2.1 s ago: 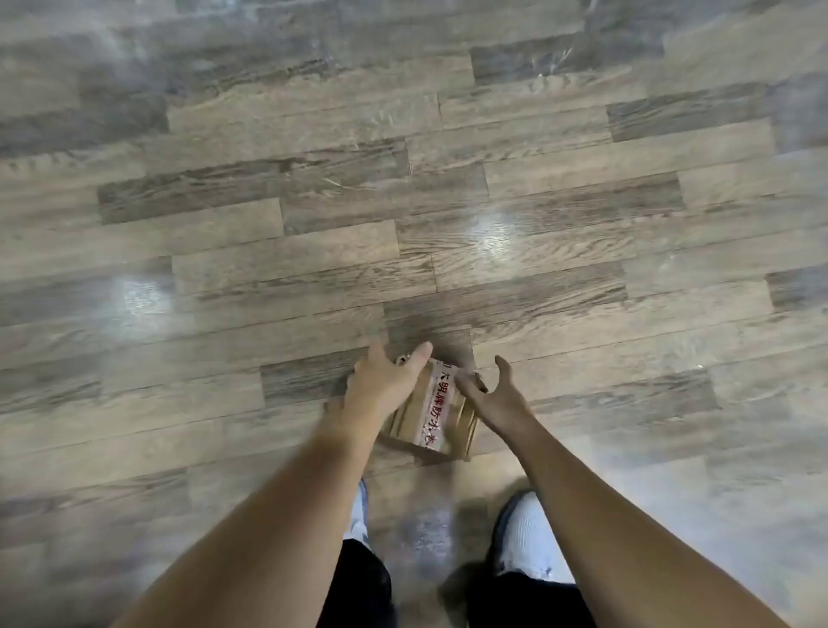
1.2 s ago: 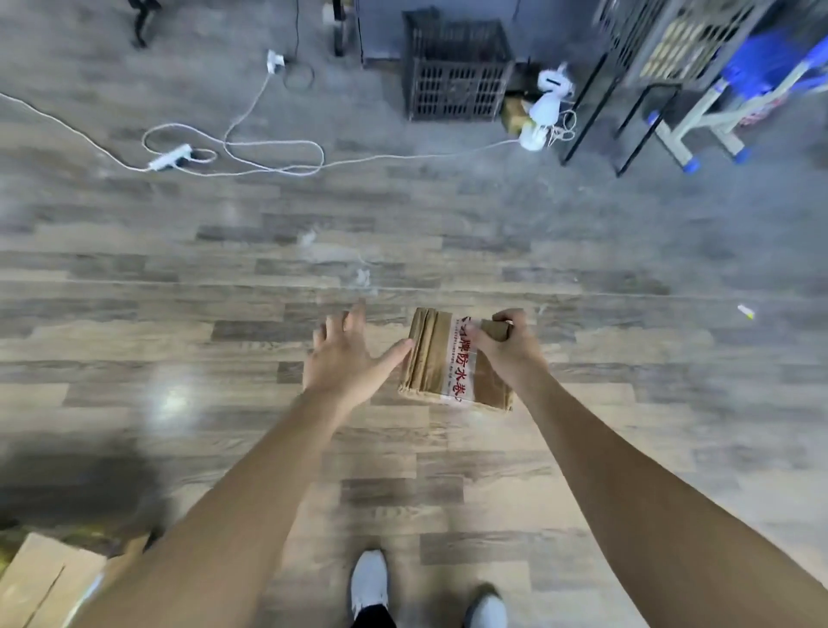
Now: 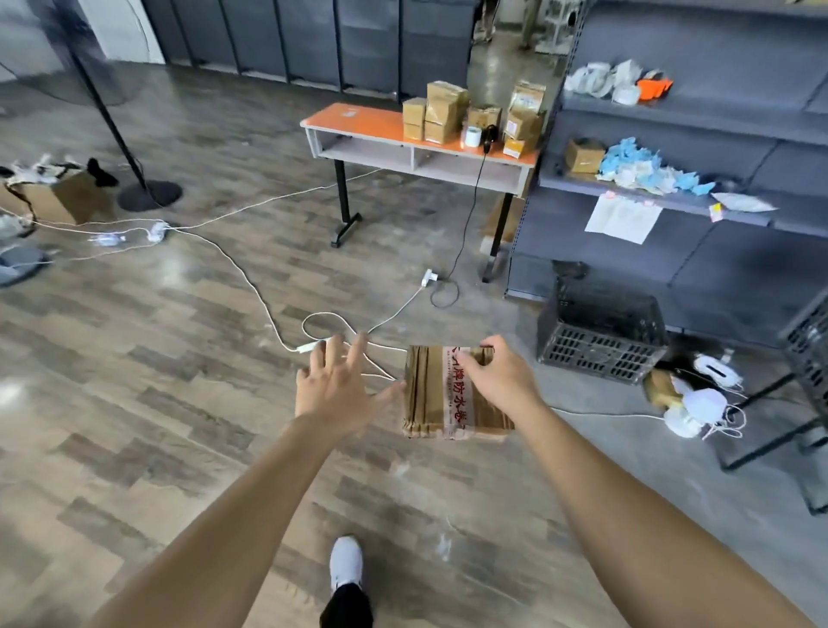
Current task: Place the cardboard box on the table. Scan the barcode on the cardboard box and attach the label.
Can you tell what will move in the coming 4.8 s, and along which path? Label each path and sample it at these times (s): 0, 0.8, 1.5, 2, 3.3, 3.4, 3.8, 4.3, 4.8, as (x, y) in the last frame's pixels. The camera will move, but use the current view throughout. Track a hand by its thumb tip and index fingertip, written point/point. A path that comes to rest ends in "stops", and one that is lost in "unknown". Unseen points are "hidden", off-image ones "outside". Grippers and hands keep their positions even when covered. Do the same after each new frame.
cardboard box with red-lettered white tape: (455, 392) (411, 181) (427, 120) (457, 103) (486, 106) (487, 106) stops
small cardboard box with white shipping label: (440, 113) (440, 113) (440, 113) (440, 113) (440, 113) (440, 113) (440, 113) (440, 113) (456, 105)
left hand: (403, 381)/(364, 331) (377, 164)/(357, 143) (401, 99)/(389, 87) (436, 82)/(429, 71) (471, 77)/(468, 74) (471, 78)/(469, 75) (464, 91)/(461, 83) (444, 114)/(457, 98) (453, 95)/(458, 86)
right hand: (459, 348)/(476, 349) (415, 153)/(424, 158) (429, 95)/(439, 98) (461, 78)/(471, 81) (490, 83)/(498, 83) (488, 85)/(496, 84) (477, 88)/(482, 87) (460, 102)/(462, 103) (467, 97)/(465, 108)

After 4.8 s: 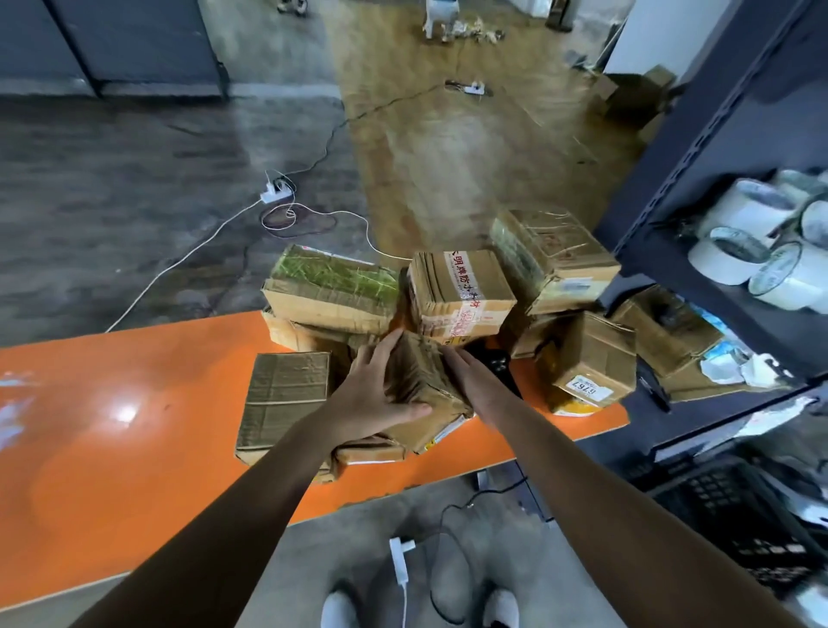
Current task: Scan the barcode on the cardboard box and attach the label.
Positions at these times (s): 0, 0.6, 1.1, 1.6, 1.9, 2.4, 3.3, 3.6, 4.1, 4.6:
small cardboard box with white shipping label: (424, 391) (437, 382) (441, 391) (424, 388) (424, 381) (409, 372) (422, 372) (418, 374) (405, 379) (399, 384)
black barcode scanner: (498, 366) (498, 366) (498, 366) (498, 366) (498, 366) (498, 366) (498, 366) (502, 373) (516, 378) (457, 353)
left hand: (433, 411)/(402, 326) (434, 408)/(425, 357) (446, 438)/(426, 392) (435, 433)/(400, 371) (424, 413)/(394, 379) (420, 398)/(382, 377) (422, 382)/(367, 338) (418, 386)/(370, 371) (406, 389)/(374, 381) (396, 389)/(353, 395)
right hand: (437, 344)/(427, 355) (445, 355)/(437, 351) (451, 375)/(452, 353) (436, 369)/(438, 345) (444, 362)/(446, 346) (432, 369)/(438, 359) (479, 364)/(479, 368) (501, 383)/(508, 372) (495, 379)/(503, 391) (427, 346)/(433, 363)

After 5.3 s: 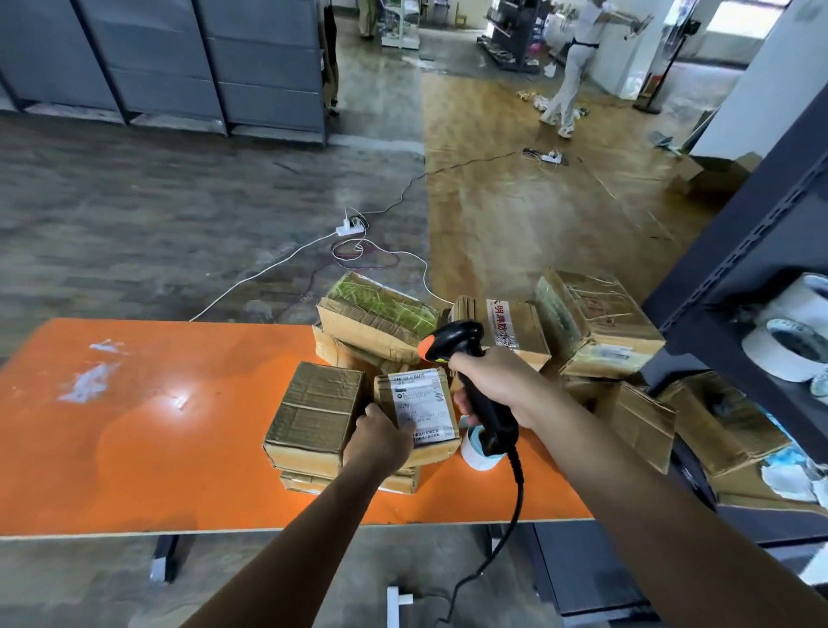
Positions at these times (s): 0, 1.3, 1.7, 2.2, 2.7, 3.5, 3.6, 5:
black barcode scanner: (476, 378) (530, 423) (541, 463) stops
roll of labels with blue backing: (480, 449) (480, 449) (477, 443) (482, 414) (502, 399) (498, 398) (498, 399) (519, 406)
left hand: (409, 417)/(378, 416) (441, 445)/(420, 386) (450, 459)/(435, 414) (452, 402)/(452, 397) (482, 399)/(479, 401) (471, 387)/(474, 396) (471, 387)/(473, 397) (484, 399)/(491, 400)
right hand: (455, 372)/(458, 383) (511, 427)/(525, 424) (494, 432)/(502, 433) (511, 401)/(496, 385) (510, 394)/(507, 370) (510, 397)/(512, 380) (508, 399)/(510, 382) (525, 390)/(524, 381)

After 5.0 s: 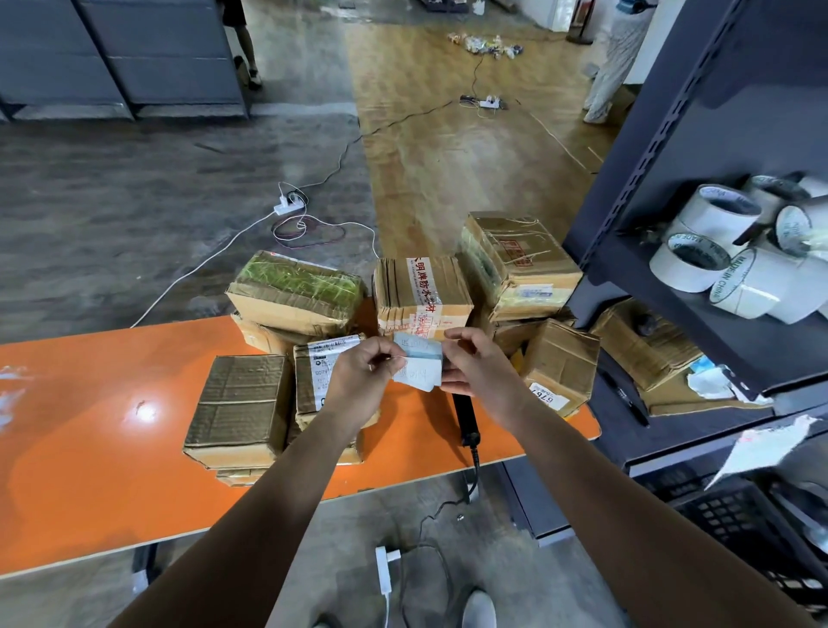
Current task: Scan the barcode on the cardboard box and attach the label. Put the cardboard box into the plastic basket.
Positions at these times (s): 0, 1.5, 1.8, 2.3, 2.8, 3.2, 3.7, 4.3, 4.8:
small cardboard box with white shipping label: (331, 378) (331, 378) (331, 378) (331, 378) (329, 383) (335, 382) (392, 396) outside hidden
roll of labels with blue backing: (422, 361) (407, 412) (407, 412) (407, 412) (407, 412) (407, 412) (407, 412) (407, 412) hidden
white sticker label: (414, 372) (340, 373) (332, 376) (318, 391) (323, 391) (326, 391) (373, 396) outside outside
left hand: (401, 359)/(406, 359) (329, 370)/(330, 363) (313, 373)/(315, 367) (298, 383)/(285, 369) (296, 384)/(281, 372) (318, 392)/(318, 392) (387, 436)/(359, 375) outside outside
right hand: (442, 344)/(441, 335) (384, 351)/(381, 364) (340, 363)/(351, 371) (338, 377)/(349, 389) (319, 377)/(356, 363) (348, 371)/(369, 363) (412, 384)/(442, 360) outside unknown

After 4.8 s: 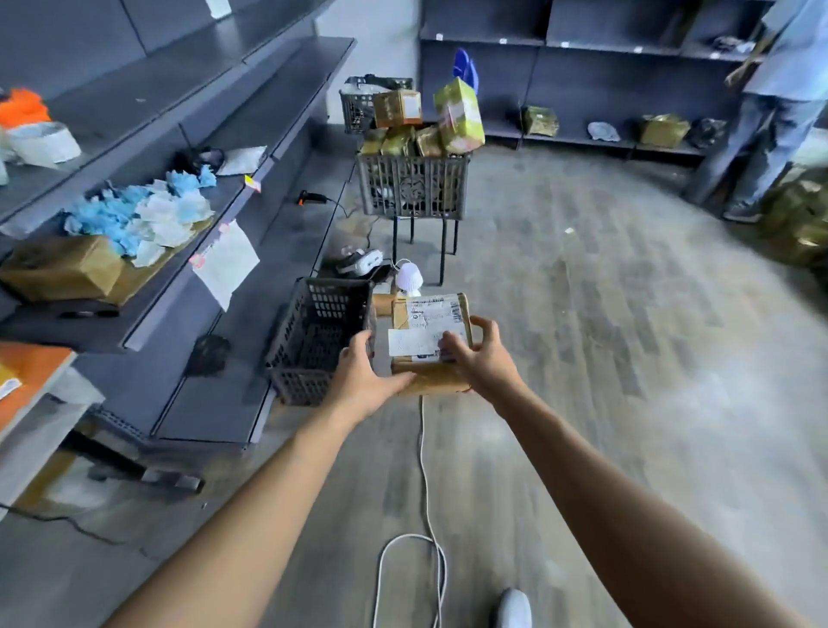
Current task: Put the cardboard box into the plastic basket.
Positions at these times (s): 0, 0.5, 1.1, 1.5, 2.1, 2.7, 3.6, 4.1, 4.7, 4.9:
small cardboard box with white shipping label: (431, 341) (505, 261) (391, 195) (334, 204) (317, 310) (307, 372) stops
white sticker label: (410, 342) (488, 263) (381, 204) (328, 215) (316, 321) (306, 379) hidden hidden hidden hidden
left hand: (413, 376)/(371, 330) (505, 286)/(455, 254) (392, 226)/(339, 197) (348, 228)/(294, 218) (328, 310)/(285, 318) (319, 355)/(281, 360) (318, 285)/(268, 293) (344, 217)/(283, 217) (396, 215)/(327, 209) (363, 257)/(276, 259)
right hand: (444, 334)/(466, 319) (517, 251)/(524, 241) (393, 182)/(395, 179) (332, 193)/(330, 199) (315, 303)/(311, 303) (307, 367)/(304, 365) (295, 285)/(289, 279) (320, 200)/(300, 186) (360, 182)/(317, 161) (321, 225)/(266, 196)

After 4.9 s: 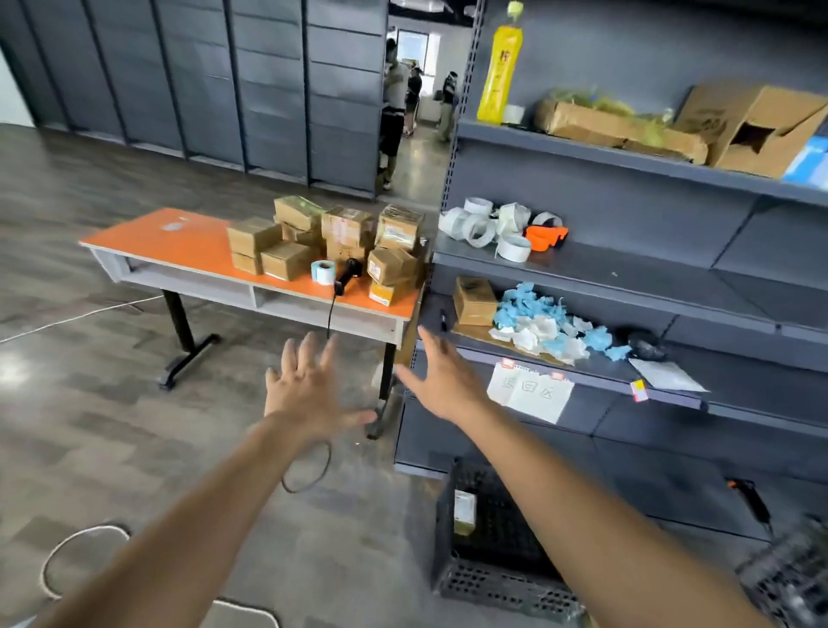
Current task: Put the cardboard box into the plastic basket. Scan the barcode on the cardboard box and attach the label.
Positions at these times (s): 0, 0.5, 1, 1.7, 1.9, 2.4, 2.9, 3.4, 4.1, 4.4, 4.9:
left hand: (376, 410)/(333, 327) (237, 304)/(209, 236) (265, 238)/(249, 194) (281, 237)/(281, 206) (280, 241)/(285, 213) (274, 248)/(286, 220) (267, 252)/(276, 229) (269, 254)/(271, 239) (285, 254)/(286, 251) (283, 254)/(288, 243) (276, 250)/(276, 255)
right hand: (395, 363)/(420, 322) (255, 267)/(287, 236) (282, 224)/(305, 207) (295, 217)/(316, 217) (297, 223)/(316, 226) (291, 244)/(299, 256) (279, 248)/(292, 257) (286, 254)/(294, 262) (290, 250)/(308, 254) (300, 252)/(304, 253) (279, 248)/(291, 245)

